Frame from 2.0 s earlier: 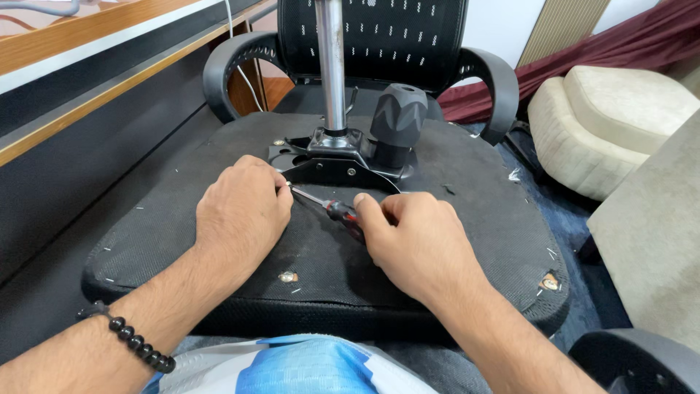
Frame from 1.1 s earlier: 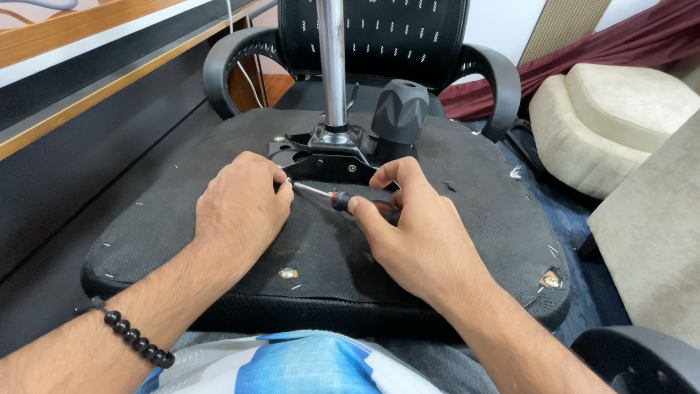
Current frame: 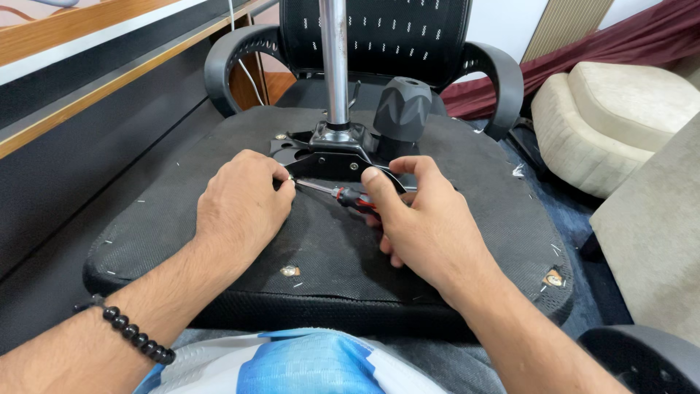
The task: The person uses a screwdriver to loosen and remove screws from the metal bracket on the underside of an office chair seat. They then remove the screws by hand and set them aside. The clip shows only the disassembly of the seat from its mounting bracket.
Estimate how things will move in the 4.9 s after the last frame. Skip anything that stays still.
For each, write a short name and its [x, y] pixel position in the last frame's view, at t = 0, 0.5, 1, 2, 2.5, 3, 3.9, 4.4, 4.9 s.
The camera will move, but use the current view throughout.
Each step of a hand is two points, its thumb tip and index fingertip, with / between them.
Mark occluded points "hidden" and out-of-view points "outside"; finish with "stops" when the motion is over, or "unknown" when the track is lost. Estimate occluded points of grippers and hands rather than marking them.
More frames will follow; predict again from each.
black and red screwdriver: [351, 197] [353, 197] [348, 205] [362, 209] [365, 209] [369, 204] [382, 196] [407, 213] [381, 213]
small silver screw: [292, 178] [291, 179] [286, 181] [302, 186] [305, 185] [304, 182] hidden hidden [315, 189]
left hand: [288, 185]/[284, 189] [288, 184]/[282, 185] [282, 184]/[277, 187] [296, 186]/[296, 190] [300, 183]/[308, 183] [298, 187]/[292, 172] [298, 173]/[301, 167] [318, 194]/[319, 195] [335, 194]/[325, 186]
right hand: [368, 181]/[393, 174] [358, 207]/[371, 198] [353, 211]/[362, 205] [377, 199]/[380, 213] [381, 200]/[384, 212] [389, 195]/[389, 208] [405, 196]/[400, 196] [435, 219]/[424, 214] [370, 222]/[396, 199]

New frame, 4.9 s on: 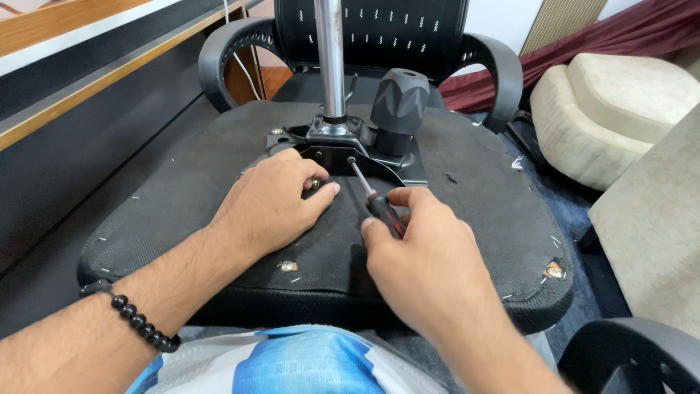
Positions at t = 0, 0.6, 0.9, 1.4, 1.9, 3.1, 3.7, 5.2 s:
black and red screwdriver: [381, 208] [368, 223] [346, 230] [342, 220] [365, 211] [331, 221] [323, 217] [339, 210]
left hand: [334, 189]/[324, 181] [366, 165]/[358, 199] [362, 167]/[353, 196] [359, 166]/[346, 199] [360, 162]/[351, 212] [354, 182]/[346, 208] [359, 174]/[343, 199] [360, 160]/[346, 212]
right hand: [369, 217]/[395, 194] [348, 184]/[341, 203] [318, 202]/[318, 231] [337, 179]/[320, 222] [362, 174]/[333, 224] [368, 212]/[367, 208] [369, 161]/[358, 162] [324, 170]/[336, 219]

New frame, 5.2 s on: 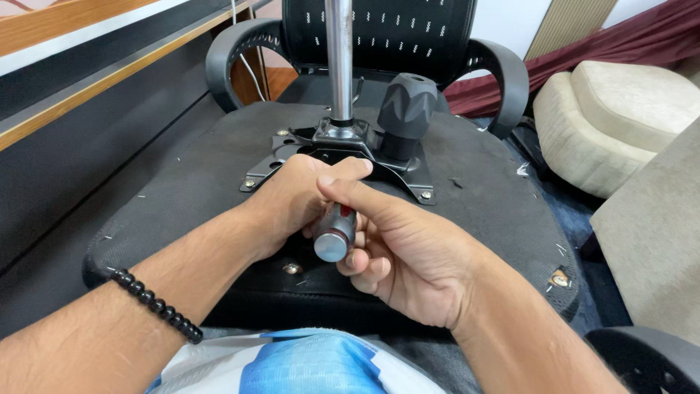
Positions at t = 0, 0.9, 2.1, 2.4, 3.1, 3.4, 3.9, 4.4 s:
black and red screwdriver: [342, 212] [349, 202] [363, 206] [354, 208] [342, 205] [343, 201] [355, 203] [360, 207]
right hand: [328, 172]/[339, 221] [362, 175]/[326, 205] [364, 170]/[339, 200] [344, 168]/[342, 217] [346, 173]/[345, 215] [356, 165]/[336, 217] [365, 177]/[331, 204] [363, 175]/[343, 198]

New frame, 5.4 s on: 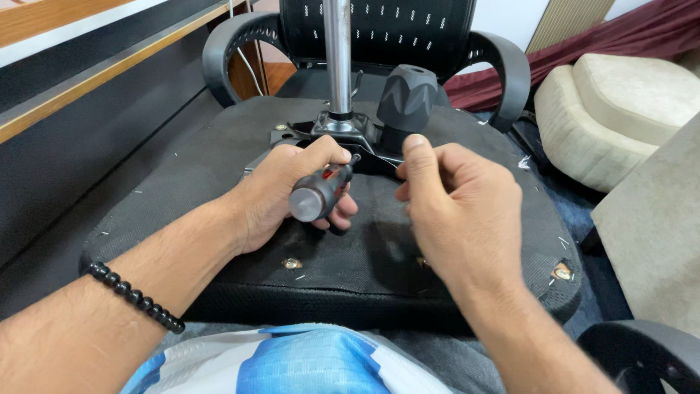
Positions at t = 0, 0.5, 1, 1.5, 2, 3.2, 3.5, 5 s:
black and red screwdriver: [331, 181] [331, 192] [331, 194] [330, 193] [331, 197] [346, 198] [356, 196] [357, 199]
left hand: [341, 150]/[348, 193] [346, 159]/[342, 194] [347, 160]/[341, 195] [343, 160]/[340, 196] [346, 161]/[341, 197] [322, 158]/[322, 176] [302, 166]/[319, 153] [300, 150]/[277, 132]
right hand: [413, 146]/[404, 179] [412, 174]/[430, 166] [405, 204]/[421, 181] [405, 196]/[403, 195] [397, 207]/[393, 216] [315, 219]/[346, 177] [313, 219]/[360, 181] [313, 214]/[351, 186]

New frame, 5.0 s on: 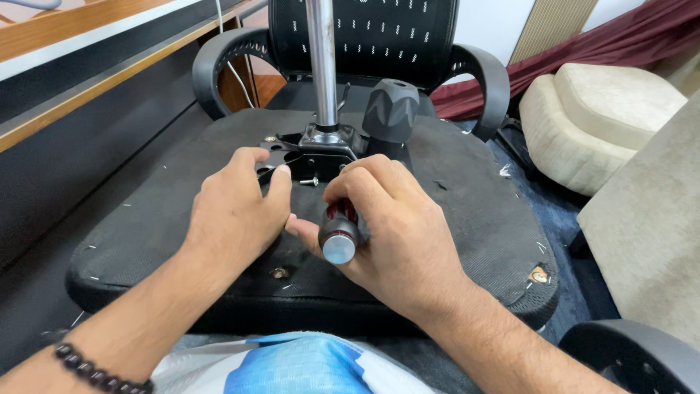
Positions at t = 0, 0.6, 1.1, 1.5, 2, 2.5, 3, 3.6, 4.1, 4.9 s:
black and red screwdriver: [340, 213] [336, 216] [336, 213] [342, 207] [332, 197] [330, 209] [328, 199] [348, 186] [325, 196] [320, 206]
left hand: [286, 165]/[263, 148] [287, 202]/[279, 214] [290, 214]/[288, 198] [339, 212]/[353, 181] [343, 209]/[348, 170] [350, 232]/[352, 204] [345, 218]/[351, 160] [336, 199]/[347, 155] [345, 210]/[352, 178] [346, 204]/[361, 164]
right hand: [297, 229]/[334, 201] [294, 232]/[330, 204] [298, 231]/[329, 199] [293, 226]/[338, 165] [315, 216]/[326, 164] [317, 238]/[309, 177] [322, 232]/[321, 180] [320, 203]/[358, 167] [313, 217]/[326, 162] [310, 231]/[328, 184]

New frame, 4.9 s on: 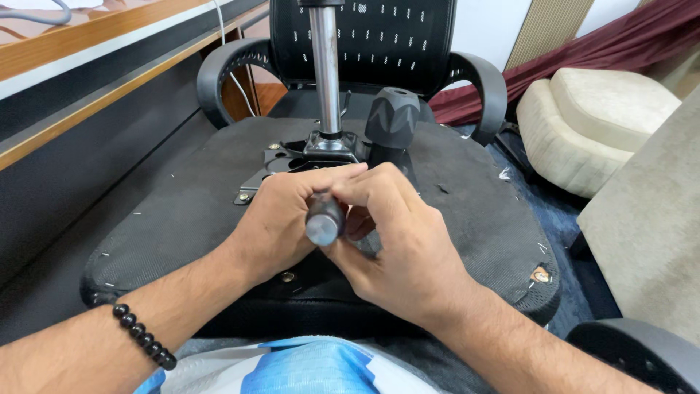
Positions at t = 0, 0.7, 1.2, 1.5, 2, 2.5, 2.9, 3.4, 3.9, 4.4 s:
black and red screwdriver: [327, 210] [343, 209] [328, 214] [354, 221] [336, 196] [346, 196] [338, 192] [344, 198] [362, 195] [350, 174]
left hand: [352, 209]/[367, 170] [358, 224]/[363, 191] [352, 219]/[365, 182] [352, 231]/[356, 209] [345, 210]/[353, 179] [347, 209]/[353, 188] [346, 209]/[348, 190] [350, 214]/[350, 185] [345, 206]/[345, 185] [337, 203]/[349, 158]
right hand: [318, 234]/[336, 189] [318, 232]/[354, 194] [313, 234]/[320, 184] [307, 236]/[335, 198] [326, 219]/[333, 167] [333, 218]/[333, 151] [331, 216]/[334, 148] [328, 217]/[333, 168] [332, 202]/[343, 162] [346, 207]/[362, 165]

